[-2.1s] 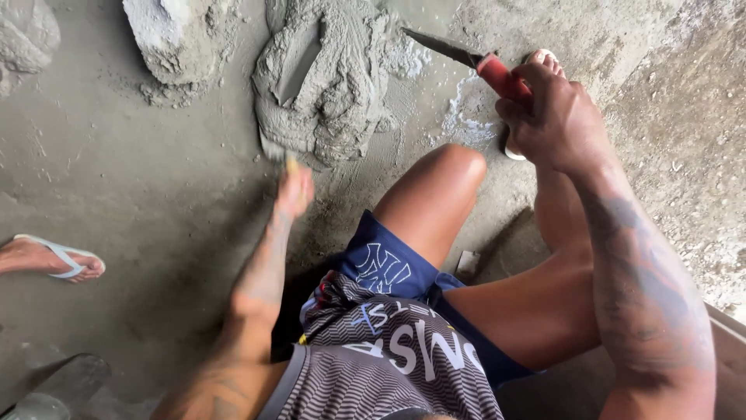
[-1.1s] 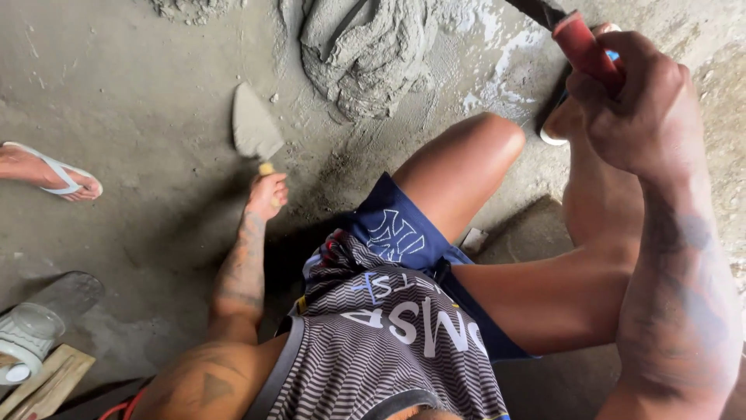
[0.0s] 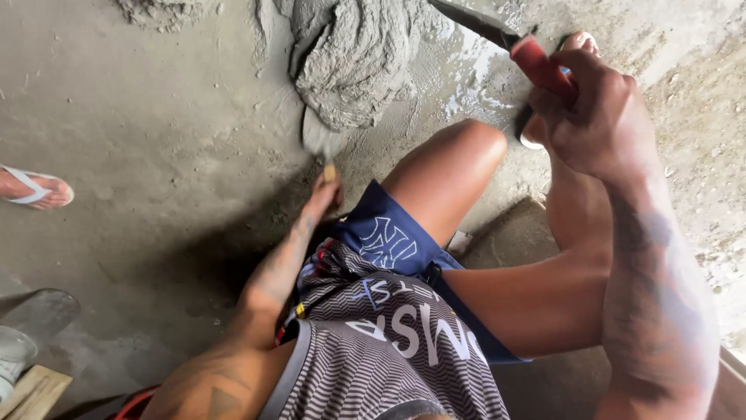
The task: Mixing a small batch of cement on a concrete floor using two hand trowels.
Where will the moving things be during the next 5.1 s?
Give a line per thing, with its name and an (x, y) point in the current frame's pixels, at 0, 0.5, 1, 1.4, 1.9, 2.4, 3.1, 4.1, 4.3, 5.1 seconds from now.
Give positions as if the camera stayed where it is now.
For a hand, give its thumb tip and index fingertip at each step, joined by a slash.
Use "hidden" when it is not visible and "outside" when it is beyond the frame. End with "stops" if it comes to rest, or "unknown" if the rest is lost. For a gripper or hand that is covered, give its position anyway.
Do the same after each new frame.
wooden-handled masonry trowel: (323, 140) (318, 58) (233, 84) outside (307, 54) (260, 90) (321, 32) outside outside outside
red-handled garden trowel: (511, 42) (519, 28) (546, 37) (558, 16) (586, 6) (609, 26) (573, 76) outside outside outside
left hand: (342, 175)/(337, 175) (337, 105)/(326, 96) (257, 125)/(251, 130) (281, 44)/(279, 32) (316, 108)/(316, 109) (281, 154)/(274, 142) (327, 96)/(323, 90) (320, 12)/outside (304, 34)/(290, 28) outside
right hand: (545, 98)/(550, 75) (553, 93)/(563, 70) (581, 107)/(586, 70) (586, 103)/(600, 78) (593, 85)/(613, 52) (600, 83)/(617, 57) (558, 142)/(572, 125) outside outside outside/(490, 11)

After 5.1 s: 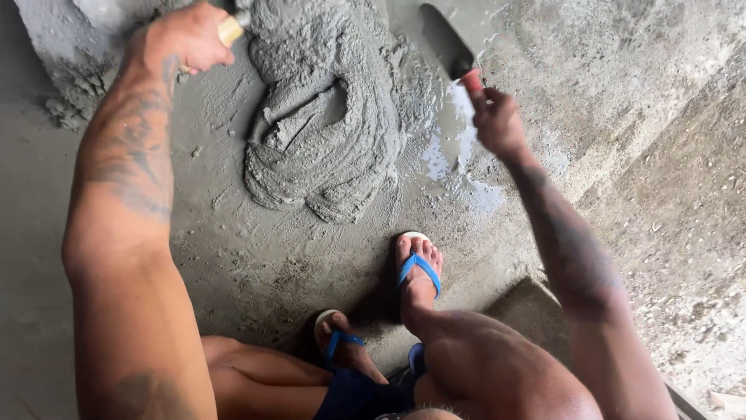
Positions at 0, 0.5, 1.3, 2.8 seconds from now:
wooden-handled masonry trowel: (234, 26) (242, 108) (282, 71) hidden
red-handled garden trowel: (457, 58) (399, 112) (423, 124) (463, 109)
left hand: (230, 61)/(224, 44) (205, 151)/(199, 148) (252, 72)/(249, 75) unknown
right hand: (471, 89)/(467, 106) (430, 148)/(431, 141) (427, 160)/(422, 172) (471, 156)/(469, 153)

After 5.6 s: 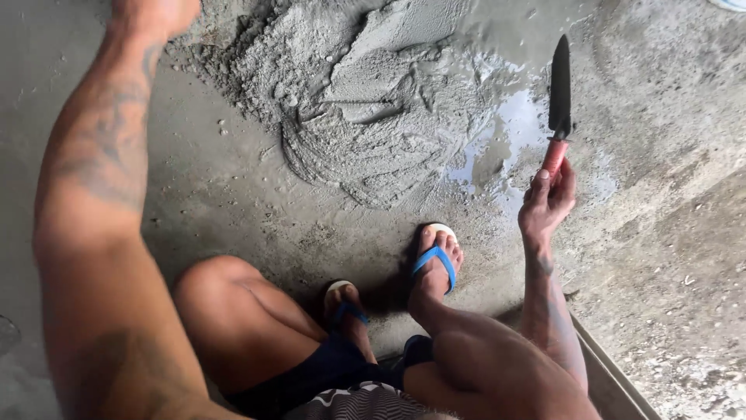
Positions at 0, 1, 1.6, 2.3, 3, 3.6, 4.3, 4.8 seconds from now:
wooden-handled masonry trowel: hidden hidden (195, 114) (339, 118) (224, 38) (252, 24) (330, 101) (310, 167)
red-handled garden trowel: (559, 111) (561, 122) (562, 104) (568, 87) (574, 46) outside (452, 41) (466, 127)
right hand: (547, 172)/(554, 158) (553, 174)/(561, 162) (581, 148)/(584, 132) (589, 102)/(589, 116) (569, 79)/(575, 92) outside/(437, 19) (477, 56)/(484, 71) (479, 153)/(478, 156)

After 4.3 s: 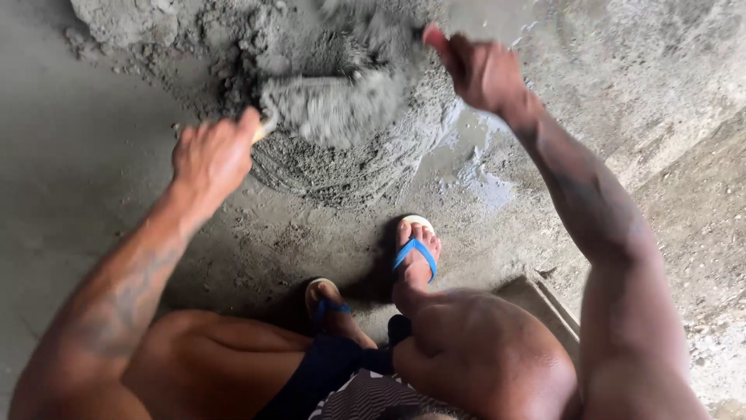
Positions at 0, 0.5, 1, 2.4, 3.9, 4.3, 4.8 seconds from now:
wooden-handled masonry trowel: (294, 103) (279, 173) (287, 113) (279, 140) (200, 70) (286, 24) (229, 71)
red-handled garden trowel: (420, 33) (441, 120) (412, 117) (422, 120) (491, 27) (410, 39) (470, 48)
left hand: (246, 134)/(242, 130) (287, 204)/(277, 201) (288, 188)/(285, 168) (291, 223)/(283, 206) (214, 134)/(209, 130) (265, 89)/(259, 64) (222, 156)/(219, 131)
right hand: (448, 49)/(456, 64) (456, 147)/(455, 150) (437, 159)/(442, 142) (445, 171)/(449, 162) (503, 60)/(499, 75) (429, 58)/(430, 92) (490, 94)/(488, 99)

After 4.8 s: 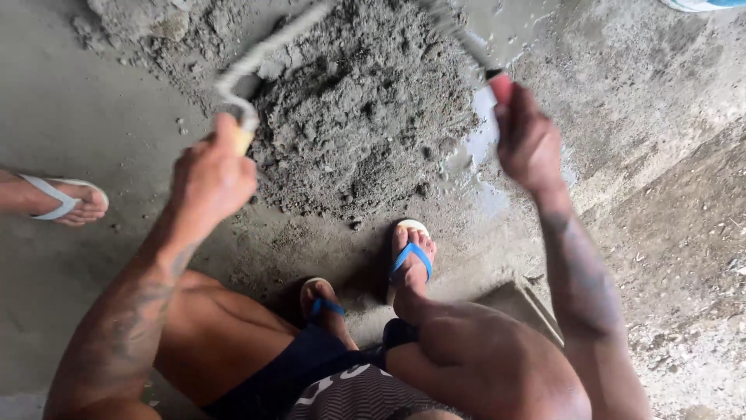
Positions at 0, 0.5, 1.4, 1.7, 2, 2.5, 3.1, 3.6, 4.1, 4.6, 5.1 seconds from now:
wooden-handled masonry trowel: (247, 68) (241, 43) outside outside (291, 53) (283, 100) (276, 109) (280, 108) (272, 48) outside outside
red-handled garden trowel: (480, 58) (502, 14) outside (448, 14) (435, 87) (424, 11) (414, 18) (445, 7) (448, 32) (461, 25) (454, 33)
left hand: (236, 150)/(234, 125) (250, 125)/(239, 91) outside (256, 35)/(269, 12) (236, 111)/(243, 97) (267, 180)/(264, 157) (262, 180)/(254, 136) (269, 181)/(260, 138) (260, 126)/(250, 95) (249, 14)/outside (233, 34)/(231, 6)
right hand: (498, 103)/(494, 107) (515, 50)/(510, 71) outside (468, 38)/(456, 65) (454, 115)/(440, 99) (441, 59)/(443, 37) (432, 39)/(442, 22) (448, 41)/(449, 48) (472, 68)/(477, 79) stops

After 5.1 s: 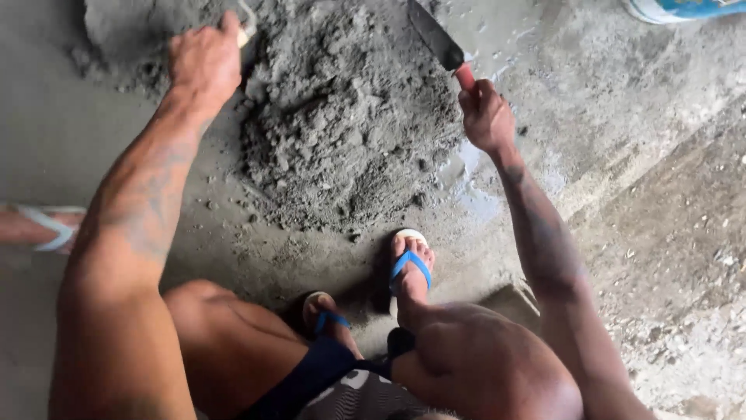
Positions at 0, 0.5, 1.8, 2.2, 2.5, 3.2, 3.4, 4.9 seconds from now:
wooden-handled masonry trowel: (247, 21) (233, 27) (315, 110) (303, 123) (285, 116) outside outside hidden
red-handled garden trowel: (446, 49) (484, 54) (538, 88) (557, 69) (571, 83) (587, 132) (586, 148) (572, 190)
left hand: (231, 56)/(228, 28) (220, 57)/(216, 17) (277, 183)/(277, 175) (279, 199)/(278, 176) (272, 201)/(265, 177) outside outside (389, 30)/(395, 35)
right hand: (468, 87)/(470, 92) (492, 97)/(492, 105) (540, 130)/(540, 131) (560, 123)/(563, 113) (563, 115)/(549, 132) (578, 178)/(560, 175) (576, 191)/(567, 185) (567, 226)/(556, 224)

